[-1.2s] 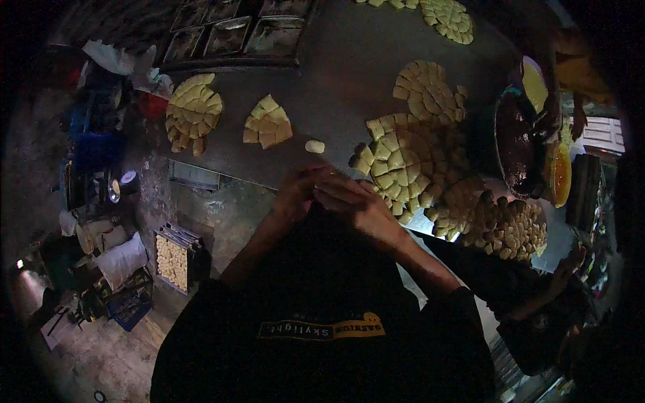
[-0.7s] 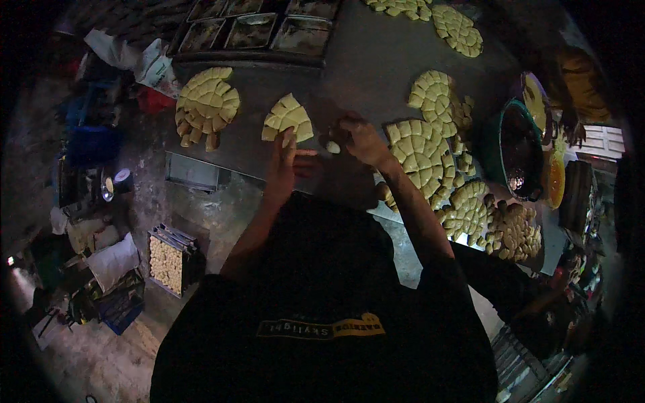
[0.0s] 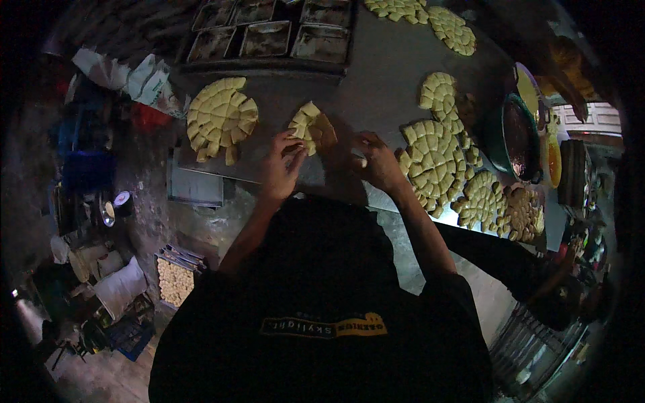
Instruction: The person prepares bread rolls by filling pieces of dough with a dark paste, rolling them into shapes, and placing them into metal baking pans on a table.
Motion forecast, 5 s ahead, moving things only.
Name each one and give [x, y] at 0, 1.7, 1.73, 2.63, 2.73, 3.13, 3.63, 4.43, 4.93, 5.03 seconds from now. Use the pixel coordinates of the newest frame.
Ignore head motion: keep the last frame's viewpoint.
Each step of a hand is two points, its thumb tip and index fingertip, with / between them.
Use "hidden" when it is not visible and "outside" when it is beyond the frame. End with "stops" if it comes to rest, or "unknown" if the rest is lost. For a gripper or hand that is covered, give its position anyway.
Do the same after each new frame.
small dough piece: hidden [509, 178] [518, 163] [547, 151] [549, 148] [464, 134] [383, 149] [417, 175] [419, 186] [415, 191]
left hand: [305, 152]/[296, 135] [504, 229]/[503, 162] [504, 220]/[492, 149] [409, 169]/[397, 140] [407, 167]/[402, 141] [415, 161]/[420, 152] [381, 161]/[381, 152] [412, 178]/[412, 169] [420, 189]/[420, 176] [420, 196]/[418, 180]
right hand: [355, 166]/[344, 146] [517, 190]/[510, 184] [530, 173]/[524, 169] [565, 146]/[561, 143] [566, 145]/[561, 140] [489, 133]/[476, 124] [398, 162]/[394, 139] [433, 183]/[433, 171] [431, 195]/[429, 185] [426, 195]/[424, 184]

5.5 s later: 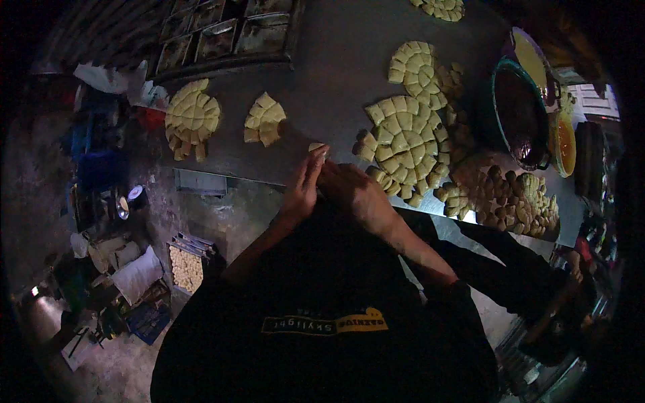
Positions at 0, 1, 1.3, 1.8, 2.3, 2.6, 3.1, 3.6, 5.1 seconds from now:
small dough piece: [324, 176] [331, 159] stops
small dough piece: hidden [270, 126] [287, 160] [375, 152] [432, 203] [509, 122] [498, 121] [351, 161] [380, 188]
left hand: [323, 165]/[326, 150] [260, 138]/[259, 116] [272, 143]/[274, 121] [364, 158]/[371, 141] [446, 228]/[459, 170] [440, 189]/[409, 113] [367, 166]/[353, 125] [331, 150]/[344, 145] [373, 190]/[377, 175]
right hand: [338, 194]/[327, 176] [268, 147]/[265, 122] [291, 164]/[294, 151] [373, 168]/[381, 152] [439, 200]/[425, 188] [509, 128]/[508, 115] [500, 120]/[497, 113] [372, 144]/[363, 144] [384, 197]/[380, 186]

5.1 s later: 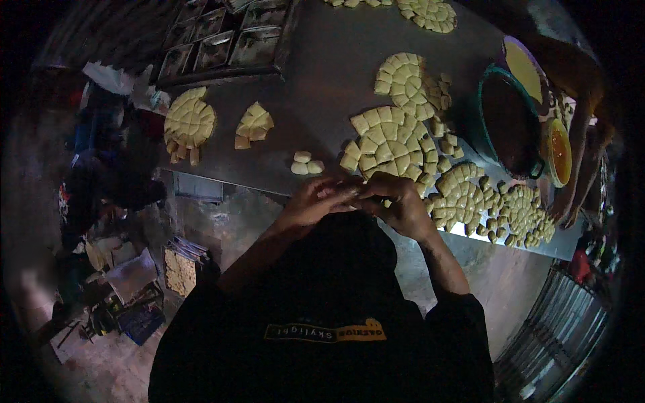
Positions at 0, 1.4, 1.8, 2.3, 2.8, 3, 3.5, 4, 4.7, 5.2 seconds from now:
pale oval dough roll: [299, 168] hidden [299, 114] [249, 53] [252, 48] stops
pale oval dough roll: [302, 156] hidden [296, 102] [252, 46] [259, 40] stops
small dough piece: [314, 167] hidden [309, 111] [285, 80] [260, 52] stops
small dough piece: [358, 194] [320, 148] [304, 97] [257, 41] [268, 45] stops
small dough piece: hidden hidden hidden hidden [261, 135] [278, 160] [354, 157] [386, 214] [493, 128] [381, 158]
left hand: [351, 197]/[358, 183] [309, 174]/[300, 138] [240, 166]/[227, 144] [205, 178]/[200, 165] [244, 144]/[243, 128] [263, 150]/[266, 141] [350, 161]/[353, 143] [422, 240]/[443, 187] [365, 177]/[344, 129] [352, 161]/[362, 145]
right hand: [362, 204]/[358, 193] [323, 162]/[311, 148] [295, 105]/[302, 90] [256, 74]/[249, 59] [259, 154]/[257, 137] [274, 169]/[275, 152] [354, 172]/[361, 155] [409, 207]/[399, 211] [494, 129]/[489, 122] [403, 145]/[396, 134]

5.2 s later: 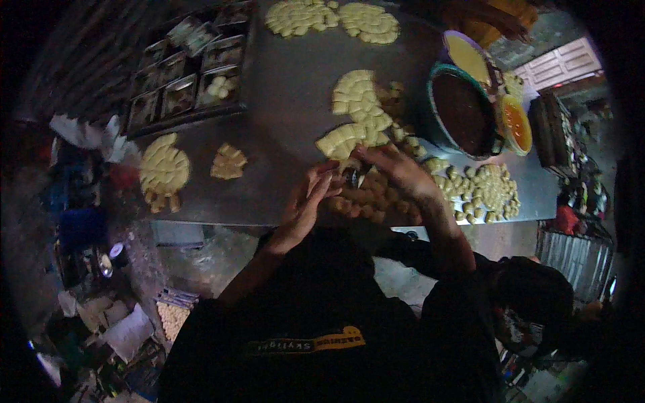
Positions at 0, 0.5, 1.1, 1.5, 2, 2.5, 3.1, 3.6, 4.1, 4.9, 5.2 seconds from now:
small dough piece: [352, 173] [284, 173] [310, 200] [324, 193] [309, 204] [269, 193] stops
small dough piece: hidden hidden hidden hidden hidden hidden [241, 162] [256, 191] [301, 182] [457, 129] [508, 121]
left hand: [327, 181]/[333, 165] [287, 185]/[287, 172] [306, 203]/[308, 192] [314, 188]/[324, 185] [309, 205]/[313, 191] [253, 184]/[255, 169] [225, 169]/[220, 151] [250, 183]/[250, 168] [283, 183]/[287, 164] [396, 207]/[358, 131] [338, 196]/[303, 153]
right hand: [369, 157]/[361, 148] [302, 187]/[290, 163] [321, 201]/[322, 189] [338, 200]/[332, 186] [318, 209]/[308, 195] [281, 200]/[272, 185] [245, 174]/[238, 163] [261, 203]/[262, 187] [304, 195]/[310, 173] [464, 130]/[457, 125] [506, 117]/[506, 117]

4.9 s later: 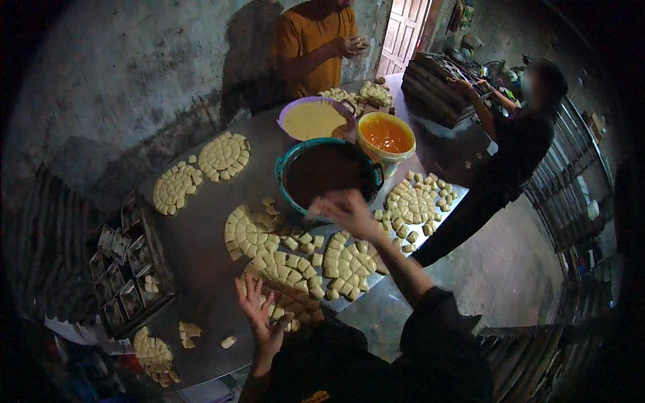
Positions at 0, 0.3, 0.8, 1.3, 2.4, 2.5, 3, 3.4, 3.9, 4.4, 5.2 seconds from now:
small dough piece: [316, 213] [388, 132] [374, 132] [298, 195] [223, 357] [227, 356] [239, 337] [243, 345] [228, 329] [220, 335] [221, 334]
left hand: [289, 322]/[236, 282] [260, 329]/[223, 310] [259, 322]/[227, 305] [259, 317]/[253, 298] [223, 355]/[222, 346] [234, 356]/[230, 348] [234, 337]/[241, 325] [251, 344]/[244, 331] [207, 340]/[200, 329] [185, 358]/[188, 347] [206, 326]/[200, 318]
right hand: [321, 209]/[316, 207] [383, 131]/[385, 130] [368, 127]/[373, 131] [297, 174]/[298, 186] [237, 358]/[232, 352] [242, 354]/[236, 346] [255, 337]/[243, 332] [253, 341]/[238, 335] [233, 327]/[230, 322] [226, 336]/[220, 330] [217, 343]/[211, 331]

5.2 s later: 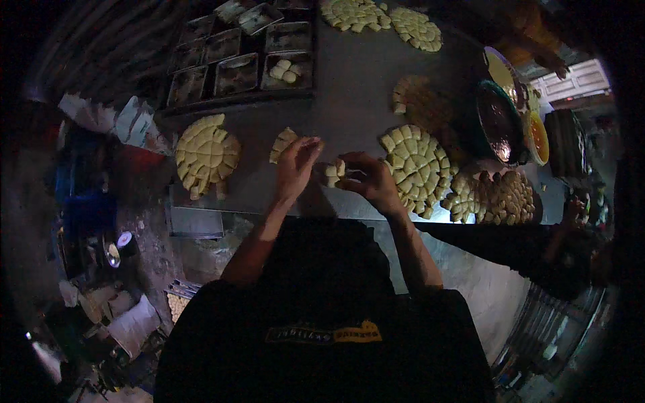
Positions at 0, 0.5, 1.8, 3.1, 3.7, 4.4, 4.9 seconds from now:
small dough piece: [341, 167] [431, 177] [487, 133] [398, 185] [409, 188] [370, 207] [342, 173]
left hand: [321, 153]/[317, 140] [440, 174]/[437, 148] [397, 174]/[374, 137] [394, 182]/[395, 173] [404, 183]/[405, 178] [366, 188]/[375, 187] [295, 169]/[291, 159]
right hand: [342, 178]/[341, 160] [428, 184]/[434, 167] [487, 136]/[484, 129] [411, 202]/[411, 188] [421, 194]/[419, 176] [393, 223]/[380, 212] [350, 183]/[341, 173]

